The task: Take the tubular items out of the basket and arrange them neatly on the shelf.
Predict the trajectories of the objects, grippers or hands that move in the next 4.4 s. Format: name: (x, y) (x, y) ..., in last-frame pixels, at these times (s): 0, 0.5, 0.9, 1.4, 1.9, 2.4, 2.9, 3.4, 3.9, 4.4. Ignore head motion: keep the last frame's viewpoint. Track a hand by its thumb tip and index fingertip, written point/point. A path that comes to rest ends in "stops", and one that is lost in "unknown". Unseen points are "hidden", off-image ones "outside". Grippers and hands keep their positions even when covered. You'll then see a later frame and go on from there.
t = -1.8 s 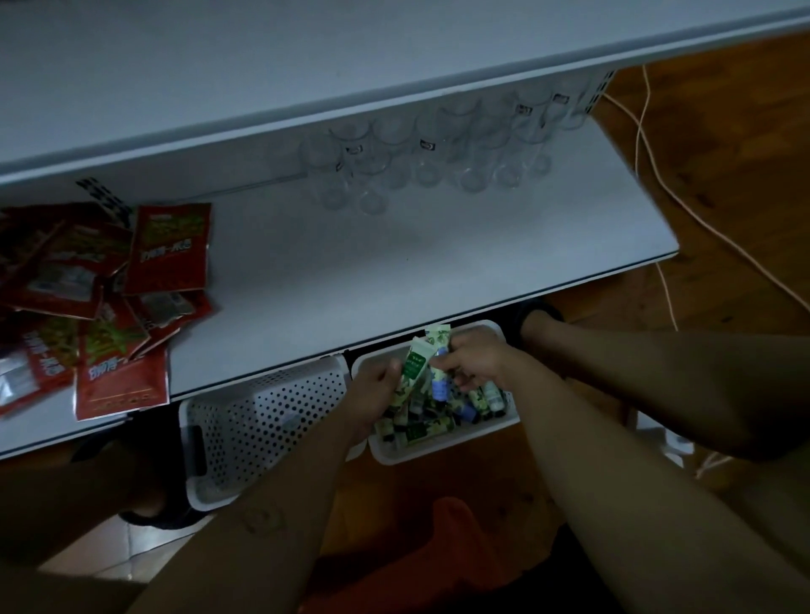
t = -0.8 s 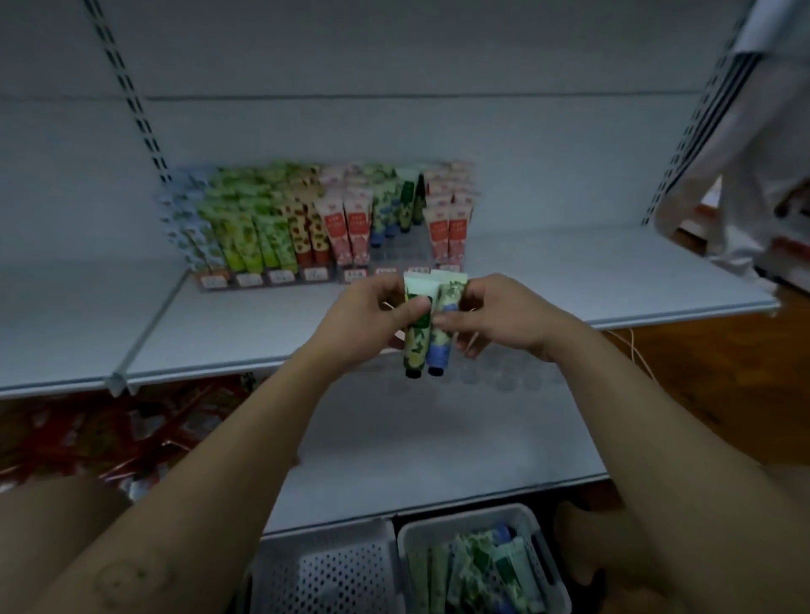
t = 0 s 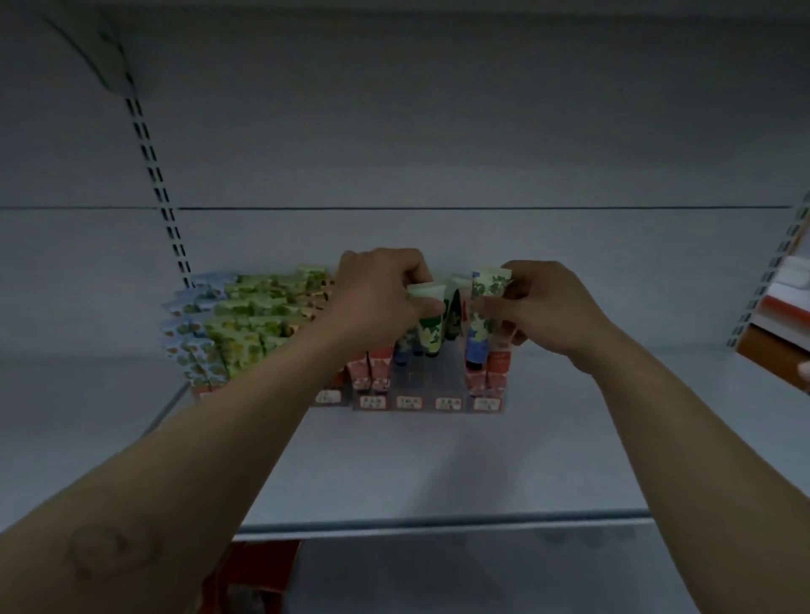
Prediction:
green hand cream tube: (429, 319) (438, 316) (441, 319) (450, 310) (451, 292) (445, 263) (449, 240) (463, 296) (454, 323) (450, 325)
blue and green hand cream tube: (483, 317) (494, 285) (492, 284) (489, 286) (490, 282) (489, 237) (484, 269) (503, 271) stops
left hand: (448, 303)/(425, 294) (453, 303)/(440, 288) (462, 295)/(446, 286) (452, 295)/(442, 288) (464, 276)/(449, 265) (461, 241)/(446, 226) (455, 224)/(442, 214) (477, 270)/(472, 262) (455, 285)/(459, 280) (466, 289)/(456, 287)
right hand: (473, 300)/(487, 301) (489, 265)/(491, 267) (483, 265)/(487, 267) (482, 266)/(485, 265) (480, 262)/(486, 262) (477, 256)/(481, 256) (466, 288)/(498, 290) (483, 288)/(510, 296) (478, 289)/(507, 295) (476, 293)/(504, 297)

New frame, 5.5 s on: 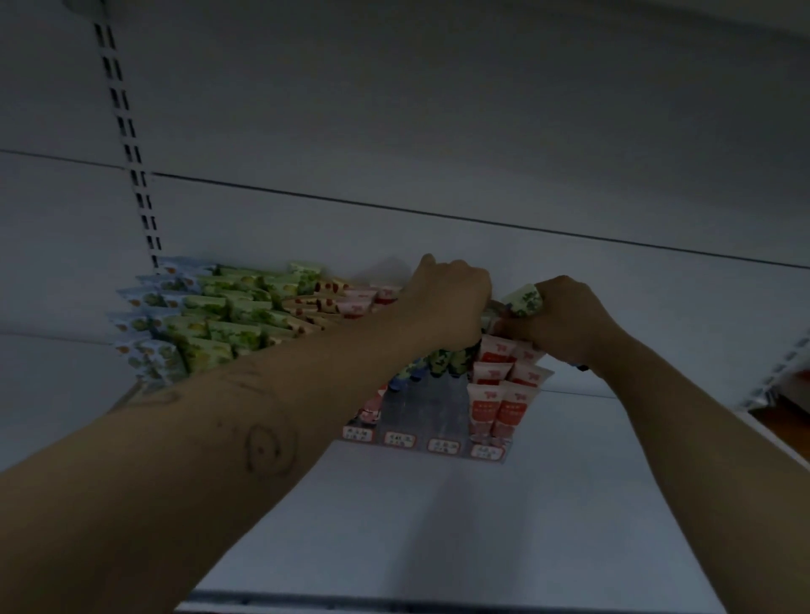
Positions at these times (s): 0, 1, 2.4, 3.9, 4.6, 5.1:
blue and green hand cream tube: (528, 304) (539, 268) (441, 352) (427, 365) (423, 364) (420, 365)
left hand: (459, 317)/(468, 314) (460, 331)/(464, 326) (409, 331)/(402, 331) (413, 342)/(387, 339) stops
right hand: (492, 324)/(524, 334) (517, 224)/(498, 252) (443, 342)/(465, 329) (432, 359)/(449, 353) (424, 336)/(438, 328) (427, 349)/(444, 344)

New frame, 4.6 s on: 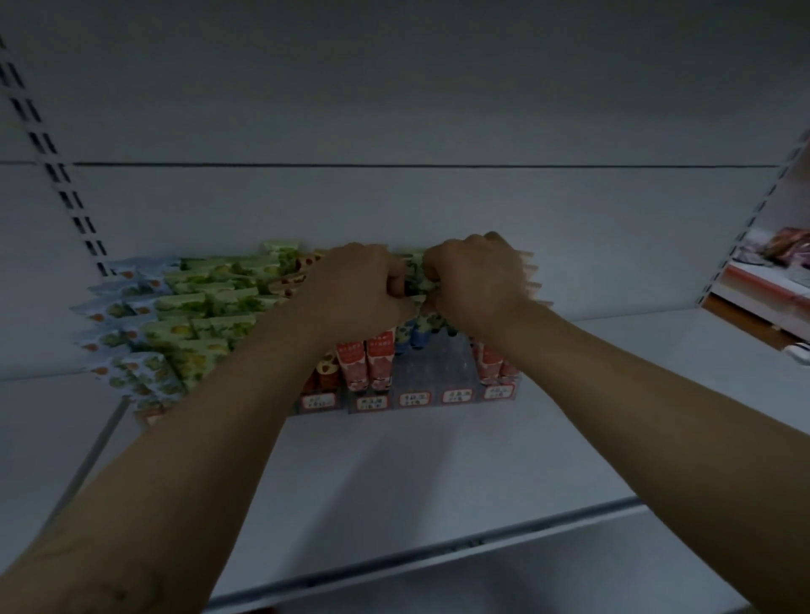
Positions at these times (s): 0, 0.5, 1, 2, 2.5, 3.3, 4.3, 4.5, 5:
left hand: (408, 299)/(389, 302) (411, 300)/(395, 305) (409, 301)/(396, 309) outside outside outside outside outside (508, 608)/outside
right hand: (421, 294)/(434, 282) (427, 305)/(446, 296) (423, 316)/(434, 301) outside outside outside outside outside outside

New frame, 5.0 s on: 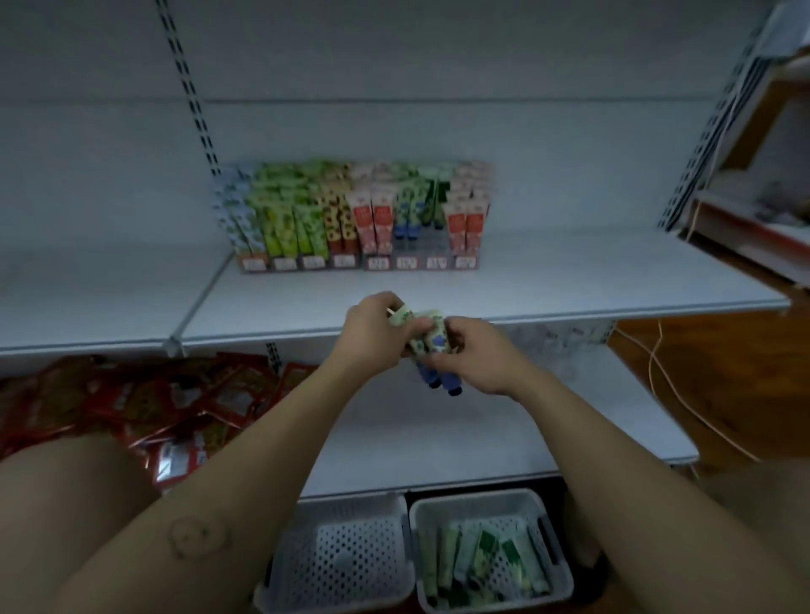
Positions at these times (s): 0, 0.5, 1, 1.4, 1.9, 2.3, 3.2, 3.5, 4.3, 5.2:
blue and green hand cream tube: (416, 347) (390, 246) (410, 210) (398, 221) (400, 236) (400, 232) (394, 234) (395, 237) (398, 236) (403, 236)
blue and green hand cream tube: (442, 354) (439, 239) (433, 205) (414, 227) (418, 233) (419, 231) (410, 236) (409, 238) (412, 238) (420, 238)
left hand: (431, 316)/(409, 324) (400, 220)/(383, 198) (424, 177)/(414, 164) (419, 189)/(411, 171) (410, 200)/(409, 183) (411, 201)/(405, 181) (414, 206)/(402, 190) (414, 206)/(404, 192) (412, 205)/(401, 194) (410, 209)/(396, 197)
right hand: (421, 355)/(432, 350) (421, 219)/(457, 226) (424, 175)/(438, 165) (425, 198)/(429, 192) (424, 199)/(430, 197) (418, 195)/(423, 195) (422, 195)/(427, 194) (421, 197)/(425, 194) (422, 196)/(425, 196) (423, 212)/(435, 212)

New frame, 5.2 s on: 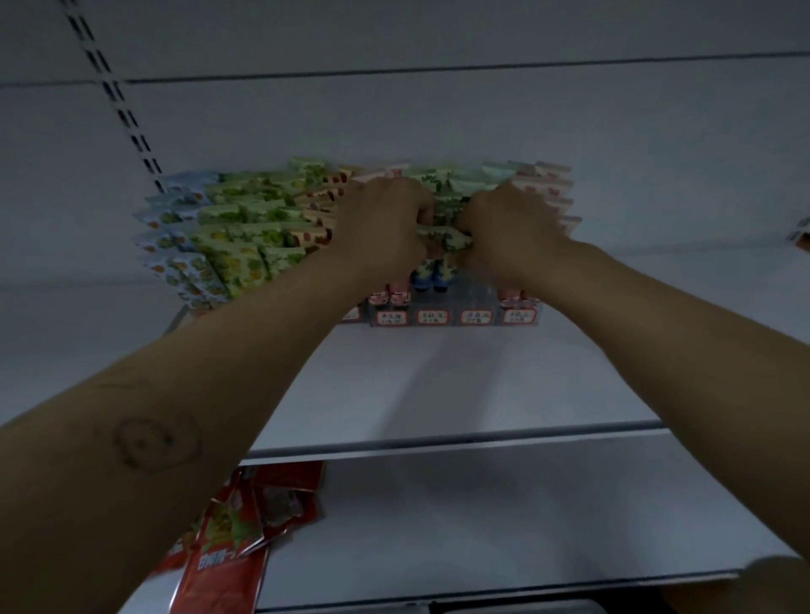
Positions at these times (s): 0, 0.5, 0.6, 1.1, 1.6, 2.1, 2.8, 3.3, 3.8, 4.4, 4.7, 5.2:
green hand cream tube: hidden hidden hidden hidden hidden hidden hidden hidden outside (487, 544) (465, 369) (439, 189)
green hand cream tube: hidden hidden hidden hidden hidden hidden hidden hidden outside (525, 569) (513, 373) (524, 145)
left hand: (439, 246)/(419, 234) (434, 246)/(418, 242) (431, 238)/(422, 238) (430, 237)/(424, 200) (497, 545)/(490, 489) outside outside outside outside (516, 544)/(498, 515) (505, 352)/(494, 326) (474, 171)/(429, 152)
right hand: (459, 249)/(478, 249) (440, 233)/(463, 230) (436, 238)/(460, 234) (478, 246)/(481, 203) (530, 588)/(525, 495) outside outside outside outside (501, 567)/(506, 552) (481, 374)/(499, 361) (509, 131)/(532, 113)

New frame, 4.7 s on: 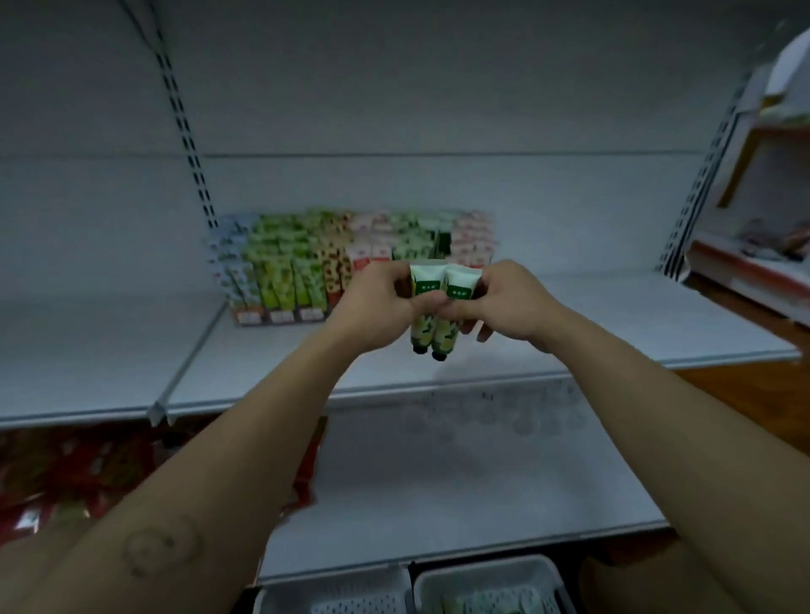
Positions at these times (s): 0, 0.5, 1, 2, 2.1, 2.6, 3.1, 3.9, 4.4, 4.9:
green hand cream tube: (425, 308) (409, 217) (408, 233) (423, 199) (419, 188) (412, 183) (433, 203) (439, 245) (436, 249) (435, 252)
green hand cream tube: (452, 311) (457, 196) (440, 242) (440, 252) (440, 252) (442, 243) (446, 245) (447, 254) stops
left hand: (445, 294)/(441, 285) (428, 207)/(404, 198) (422, 228)/(406, 217) (433, 191)/(417, 181) (430, 181)/(414, 173) (421, 175)/(404, 172) (445, 204)/(435, 192) (443, 230)/(445, 218) (438, 217)/(437, 211) (433, 231)/(430, 221)
right hand: (434, 309)/(445, 309) (448, 188)/(460, 180) (431, 232)/(435, 220) (440, 230)/(448, 224) (435, 237)/(446, 222) (438, 235)/(449, 223) (442, 234)/(461, 227) (446, 234)/(455, 231) stops

